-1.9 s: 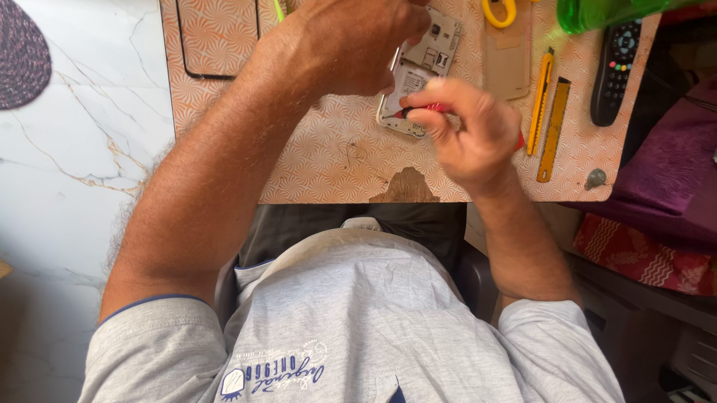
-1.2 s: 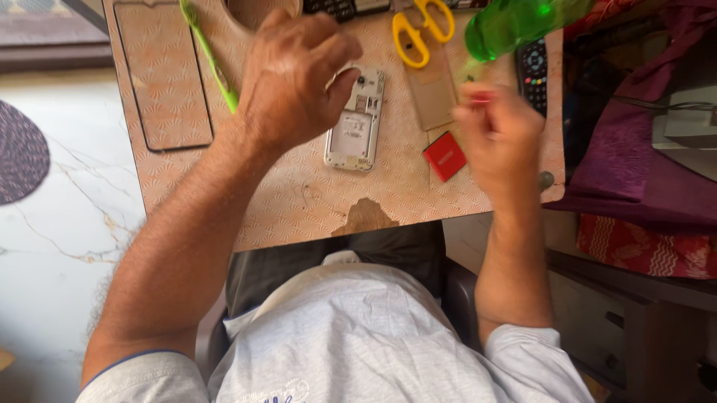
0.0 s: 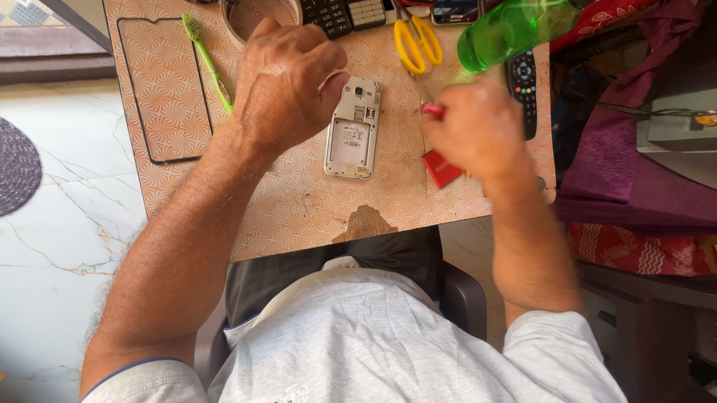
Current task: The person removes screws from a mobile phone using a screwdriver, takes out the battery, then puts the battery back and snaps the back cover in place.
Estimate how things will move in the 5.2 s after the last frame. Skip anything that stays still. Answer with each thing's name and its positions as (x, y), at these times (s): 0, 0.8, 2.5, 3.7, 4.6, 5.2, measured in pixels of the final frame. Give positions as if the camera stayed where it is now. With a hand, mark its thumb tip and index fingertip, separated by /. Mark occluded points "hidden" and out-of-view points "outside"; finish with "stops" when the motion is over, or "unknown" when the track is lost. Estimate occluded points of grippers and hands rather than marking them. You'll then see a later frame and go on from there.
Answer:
red precision screwdriver: (434, 111) (451, 95) (457, 102) stops
gold and white smartphone: (354, 128) (354, 128) (393, 130) (351, 146) (352, 124) (330, 53)
gold phone back cover: (423, 95) (398, 169) stops
right hand: (426, 113)/(443, 114) (441, 101)/(458, 111) (427, 139)/(433, 131) (320, 77)/(328, 20) (278, 50)/outside (358, 114)/(364, 67)

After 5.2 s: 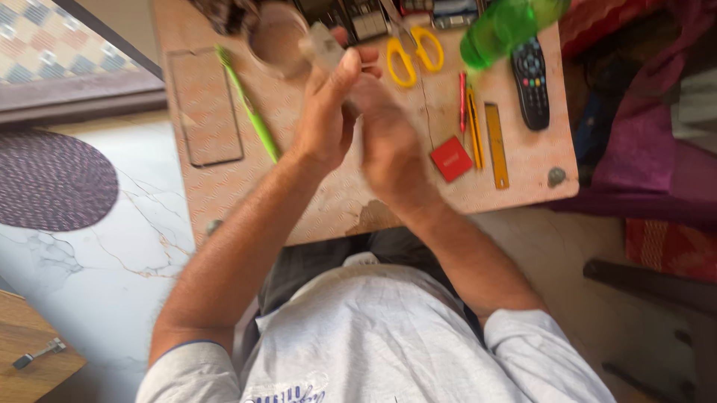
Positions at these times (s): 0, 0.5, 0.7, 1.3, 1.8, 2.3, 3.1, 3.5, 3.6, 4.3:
gold and white smartphone: (336, 65) (349, 81) (347, 85) (375, 114) (361, 107) (369, 102) (368, 102) (365, 103) (363, 103) (367, 98)
red phone battery: (451, 159) (451, 159) (451, 159) (451, 159) (451, 159) (451, 159) (458, 156) (464, 157) (469, 156) (423, 142)
left hand: (333, 57)/(340, 35) (304, 48)/(365, 37) (293, 45)/(366, 31) (327, 58)/(408, 74) (314, 55)/(392, 64) (334, 58)/(401, 63) (303, 57)/(398, 62) (302, 56)/(398, 60) (302, 56)/(397, 60) (314, 53)/(393, 58)
right hand: (366, 119)/(366, 74) (312, 203)/(341, 121) (320, 210)/(334, 137) (369, 153)/(383, 123) outside/(454, 397) outside (449, 176)/(470, 140) (467, 166)/(475, 153) (482, 156)/(485, 148) (418, 149)/(427, 132)

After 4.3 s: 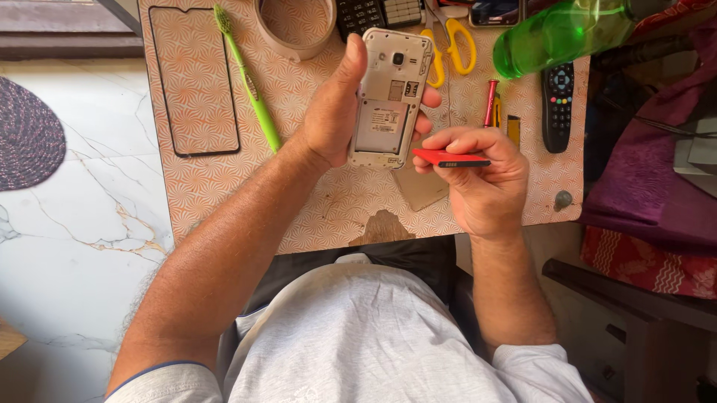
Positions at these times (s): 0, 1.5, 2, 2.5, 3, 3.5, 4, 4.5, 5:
gold and white smartphone: (391, 98) (389, 95) (388, 98) (387, 97) (387, 89) (398, 107) (400, 110) (401, 109) (388, 100)
red phone battery: (450, 158) (392, 130) (383, 131) (382, 125) (393, 113) hidden hidden hidden hidden
left hand: (344, 41)/(421, 55) (338, 42)/(415, 23) (344, 41)/(413, 26) (342, 45)/(406, 24) (353, 51)/(386, 14) (398, 82)/(413, 64) (408, 91)/(411, 64) (412, 93)/(407, 64) (399, 80)/(394, 57)
right hand: (441, 164)/(453, 147) (394, 160)/(401, 124) (379, 162)/(397, 132) (378, 153)/(388, 126) (377, 160)/(400, 108) (427, 104)/(420, 99) (432, 102)/(422, 99) (434, 102)/(424, 99) (404, 129)/(404, 113)

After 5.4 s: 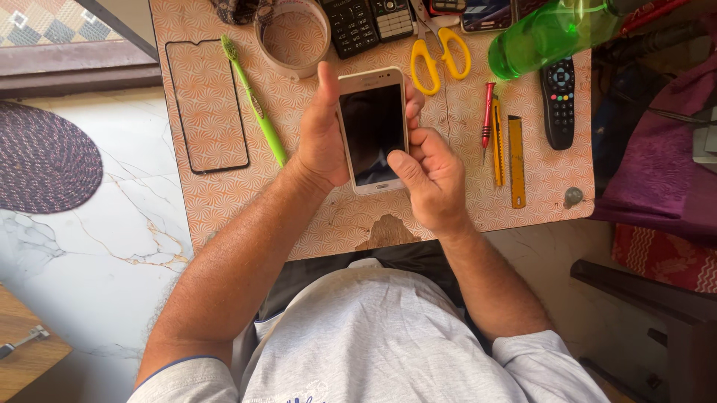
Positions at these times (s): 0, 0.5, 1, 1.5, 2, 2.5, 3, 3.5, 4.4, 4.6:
left hand: (311, 65)/(408, 95) (312, 74)/(398, 116) (335, 84)/(396, 93) (342, 89)/(392, 98) (346, 90)/(393, 96) (351, 93)/(393, 98) stops

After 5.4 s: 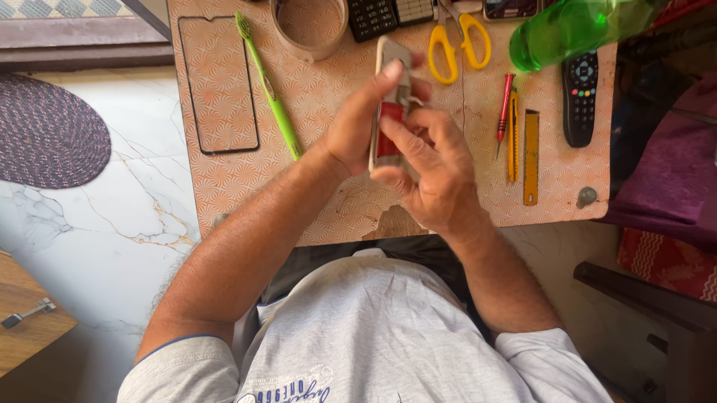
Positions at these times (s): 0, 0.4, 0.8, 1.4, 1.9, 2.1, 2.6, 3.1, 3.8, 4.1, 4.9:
gold and white smartphone: (391, 103) (398, 118) (386, 100) (385, 95) (382, 94) (383, 94) (382, 97) (381, 104) (383, 102) (380, 102) (388, 89)
red phone battery: (390, 129) (387, 144) (385, 124) (380, 119) (388, 108) (406, 91) (457, 119) (438, 118) (442, 130) (445, 127) (422, 127)
left hand: (391, 71)/(422, 58) (368, 55)/(446, 73) (360, 43)/(420, 42) (366, 42)/(415, 63) (356, 40)/(406, 47) (366, 47)/(409, 56) (387, 84)/(361, 45) (387, 91)/(362, 47) (387, 90)/(360, 49) (391, 87)/(368, 48) (352, 28)/(412, 28)
right hand: (373, 166)/(395, 116) (404, 130)/(412, 120) (374, 180)/(381, 168) (386, 145)/(385, 139) (397, 125)/(390, 129) (414, 103)/(425, 99) (449, 123)/(471, 112) (437, 128)/(464, 111) (434, 131)/(473, 126) (441, 128)/(474, 119) (424, 131)/(436, 120)

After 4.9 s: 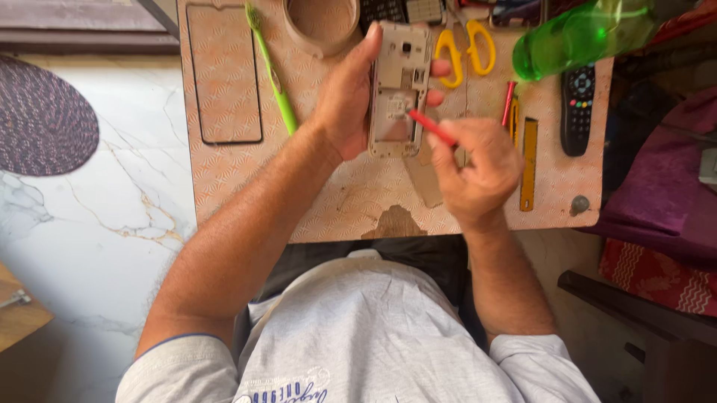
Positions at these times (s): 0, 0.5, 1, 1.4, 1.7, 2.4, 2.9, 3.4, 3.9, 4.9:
gold and white smartphone: (399, 88) (399, 94) (396, 85) (395, 75) (382, 70) (401, 76) (403, 88) stops
red phone battery: (432, 128) (401, 118) (394, 110) (392, 101) (382, 90) (397, 106) (399, 119) stops
gold phone back cover: (425, 174) (425, 174) (425, 174) (425, 174) (428, 149) (459, 131) (464, 119) (461, 115) (443, 122) (444, 125)
left hand: (369, 24)/(426, 30) (379, 36)/(423, 30) (376, 39)/(429, 58) (396, 62)/(428, 57) (390, 54)/(404, 31) (430, 100)/(429, 66) (421, 90)/(427, 78) (416, 94)/(417, 81) (421, 100)/(420, 79) (424, 109)/(419, 85)
right hand: (433, 131)/(447, 121) (396, 140)/(400, 125) (386, 140)/(396, 123) (426, 123)/(435, 106) (412, 183)/(455, 136) (468, 147)/(463, 138) (476, 135)/(469, 124) (474, 124)/(466, 122) (449, 120)/(449, 125) (461, 89)/(455, 92)

